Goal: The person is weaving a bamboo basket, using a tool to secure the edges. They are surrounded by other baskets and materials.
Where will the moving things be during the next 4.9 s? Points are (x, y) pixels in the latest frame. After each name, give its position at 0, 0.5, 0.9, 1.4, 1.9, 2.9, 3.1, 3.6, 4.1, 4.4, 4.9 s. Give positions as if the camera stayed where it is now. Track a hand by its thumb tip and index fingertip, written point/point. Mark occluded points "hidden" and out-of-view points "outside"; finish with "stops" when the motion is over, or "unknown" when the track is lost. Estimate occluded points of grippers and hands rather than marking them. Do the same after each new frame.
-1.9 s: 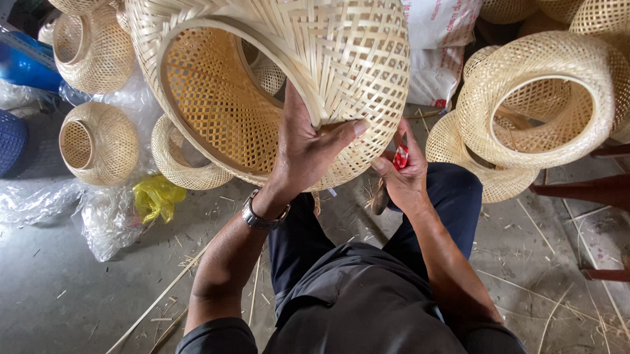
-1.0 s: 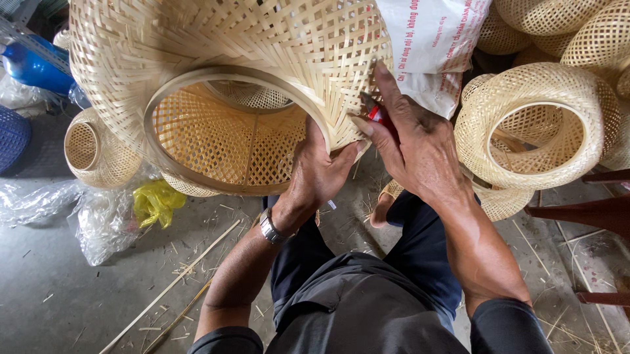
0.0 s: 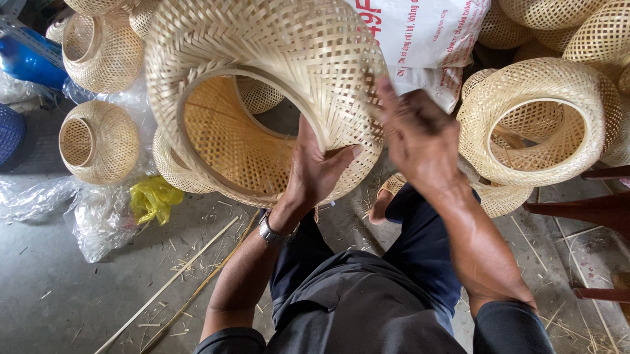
large woven bamboo basket: (266, 96) (264, 93) (244, 95) (253, 98) (268, 100) (291, 134) (290, 137) (296, 136) (304, 131) (300, 120) (293, 119)
small red glue bottle: (371, 117) (371, 124) (364, 121) hidden hidden (393, 128) (392, 136) (402, 144) (417, 163) (410, 161) (403, 161)
knife with dark handle: (364, 109) (361, 114) (357, 112) (462, 178) (434, 183) (399, 190) (396, 195) (402, 202) (417, 216) (407, 214) (403, 217)
left hand: (359, 146)/(332, 96) (364, 150)/(346, 106) (362, 150)/(335, 113) (362, 153)/(337, 113) (357, 154)/(329, 103) (331, 158)/(324, 134) (339, 155)/(305, 140) (320, 154)/(319, 147) (289, 112)/(288, 93) (283, 106)/(282, 89) (282, 112)/(271, 82)
right hand: (381, 108)/(384, 77) (364, 136)/(384, 80) (355, 134)/(373, 73) (350, 133)/(354, 92) (444, 84)/(453, 53) (364, 134)/(370, 102) (361, 143)/(367, 106) (372, 151)/(379, 115) (385, 166)/(400, 127) (385, 163)/(399, 116) (376, 163)/(396, 114)

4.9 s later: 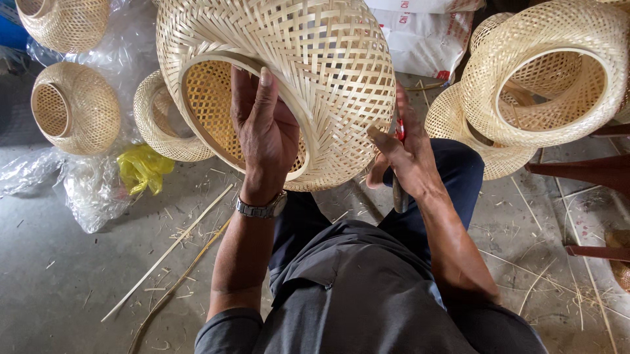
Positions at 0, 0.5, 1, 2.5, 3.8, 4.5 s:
large woven bamboo basket: (277, 87) (279, 85) (280, 90) (245, 95) (212, 79) (247, 89)
small red glue bottle: (400, 131) (412, 156) (403, 157) (380, 162) (405, 99) (401, 108)
knife with dark handle: (400, 192) hidden hidden (358, 216) (401, 159) (398, 171)
left hand: (263, 78)/(248, 42) (249, 81)/(243, 50) (245, 79)/(239, 45) (223, 66)/(208, 46) (302, 109)/(295, 78) (305, 92)/(295, 47)
right hand: (370, 134)/(392, 78) (368, 142)/(388, 117) (359, 149)/(368, 125) (345, 180)/(350, 116) (362, 110)/(382, 53) (354, 121)/(375, 56)

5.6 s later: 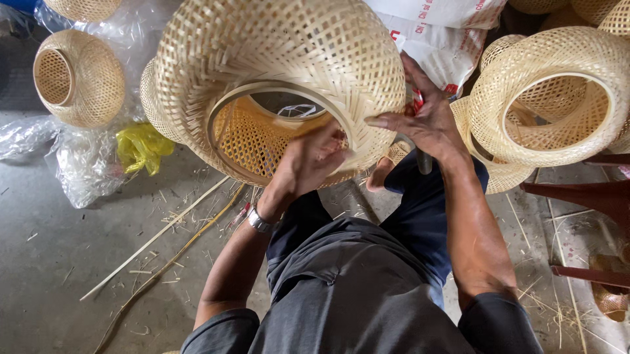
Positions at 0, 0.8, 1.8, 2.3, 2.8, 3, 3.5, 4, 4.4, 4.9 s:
large woven bamboo basket: (281, 87) (315, 61) (319, 50) (281, 46) (286, 78) (286, 82) (263, 65) (282, 53) (265, 52) (271, 59)
small red glue bottle: (417, 101) (450, 124) (423, 145) (437, 141) (421, 125) (417, 127) (418, 174) (403, 136) (394, 123) (410, 118)
knife with dark handle: (423, 159) (444, 188) (391, 192) (411, 187) (414, 171) (413, 175) (406, 223) (397, 173) (385, 110) hidden
left hand: (343, 158)/(341, 120) (359, 88)/(364, 82) (409, 110)/(409, 90) (377, 105)/(376, 99) (371, 160)/(371, 144) (323, 122)/(326, 104) (330, 99)/(333, 90) (336, 107)/(335, 100) (345, 118)/(342, 111) (340, 113)/(341, 114)
right hand: (374, 125)/(397, 55) (400, 131)/(455, 70) (399, 143)/(418, 110) (411, 139)/(433, 101) (380, 139)/(421, 68) (380, 136)/(414, 73) (427, 151)/(407, 153) (394, 149)/(415, 98) (381, 134)/(408, 79) (386, 117)/(393, 82)

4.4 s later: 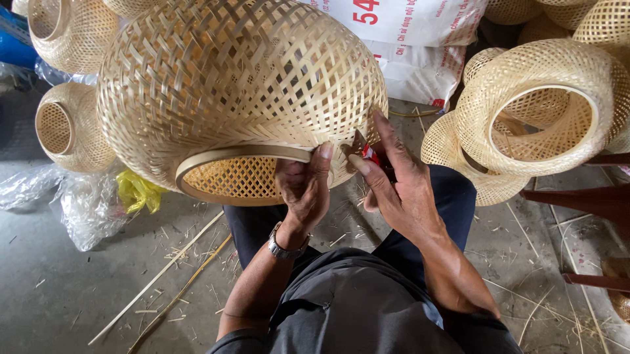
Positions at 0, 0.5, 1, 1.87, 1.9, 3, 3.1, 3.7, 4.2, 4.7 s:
large woven bamboo basket: (242, 98) (249, 104) (252, 106) (232, 113) (233, 112) (190, 130) (184, 132) (192, 130) (202, 123) (206, 111)
small red glue bottle: (370, 154) (386, 149) (401, 144) hidden hidden (327, 144) (324, 143) (321, 141) (327, 160) (332, 175)
knife with dark handle: (360, 144) hidden hidden (442, 189) (443, 185) hidden hidden hidden hidden hidden
left hand: (326, 150)/(323, 143) (320, 146)/(322, 147) (286, 138)/(282, 123) (299, 141)/(295, 125) (298, 141)/(294, 126) (299, 131)/(288, 118) (301, 135)/(291, 120) (303, 133)/(293, 117) (292, 132)/(292, 131) (274, 123)/(271, 104)
right hand: (359, 166)/(379, 113) (363, 148)/(365, 117) (390, 156)/(403, 111) (346, 158)/(338, 120) (345, 158)/(336, 121) (324, 156)/(327, 101) (320, 153)/(323, 98) (318, 152)/(315, 101) (350, 119)/(341, 83) (330, 184)/(323, 134)

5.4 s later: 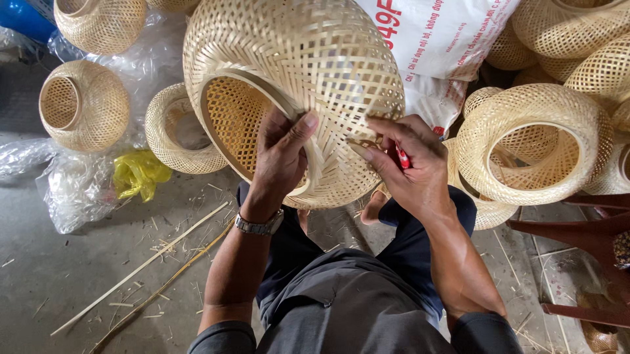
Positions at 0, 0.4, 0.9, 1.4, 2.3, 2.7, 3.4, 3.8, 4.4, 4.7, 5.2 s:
large woven bamboo basket: (293, 100) (258, 99) (240, 101) (252, 84) (277, 82) (274, 77) (280, 72) (270, 74) (269, 81) stops
small red glue bottle: (403, 157) (392, 151) (379, 156) (409, 131) (386, 157) (383, 207) (387, 210) (409, 148) (380, 130) (385, 124) (393, 115)
knife with dark handle: hidden hidden (360, 136) (385, 186) (371, 209) (380, 251) (381, 253) (424, 138) (472, 190) (477, 187) (486, 182)
left hand: (307, 119)/(313, 95) (328, 130)/(328, 108) (333, 137)/(332, 124) (353, 153)/(350, 127) (264, 46)/(283, 40) (295, 55)/(296, 47) (327, 67)/(326, 71) (347, 98)/(347, 86) (357, 119)/(358, 98) (351, 121)/(353, 103) (358, 128)/(357, 111)
right hand: (365, 151)/(374, 123) (360, 139)/(375, 118) (371, 146)/(370, 121) (376, 142)/(401, 92) (362, 159)/(368, 133) (379, 189)/(370, 191) (387, 195)/(376, 194) (407, 159)/(421, 121) (372, 140)/(381, 93) (395, 123)/(397, 86) (384, 125)/(407, 69)

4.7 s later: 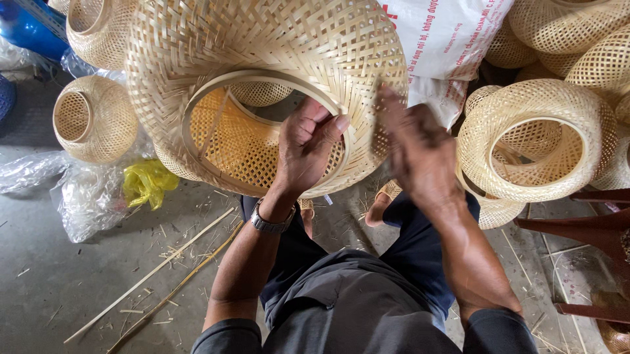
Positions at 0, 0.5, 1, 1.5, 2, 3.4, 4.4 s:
large woven bamboo basket: (266, 90) (264, 87) (266, 90) (288, 94) (268, 92) (268, 99) (274, 125)
small red glue bottle: (376, 122) (384, 113) (394, 109) (391, 116) (387, 123) (422, 117) (391, 157)
knife with dark handle: (469, 179) (477, 174) (473, 168) (422, 139) (377, 114) (419, 181) (389, 205)
left hand: (344, 120)/(346, 103) (351, 127)/(350, 111) (352, 128)/(351, 106) (345, 130)/(346, 117) (346, 135)/(344, 117) (324, 139)/(324, 123) (257, 119)/(270, 112)
right hand: (387, 120)/(386, 85) (376, 123)/(394, 67) (369, 125)/(366, 82) (441, 81)/(447, 50) (381, 133)/(397, 80) (397, 120)/(403, 94) (360, 167)/(374, 124)

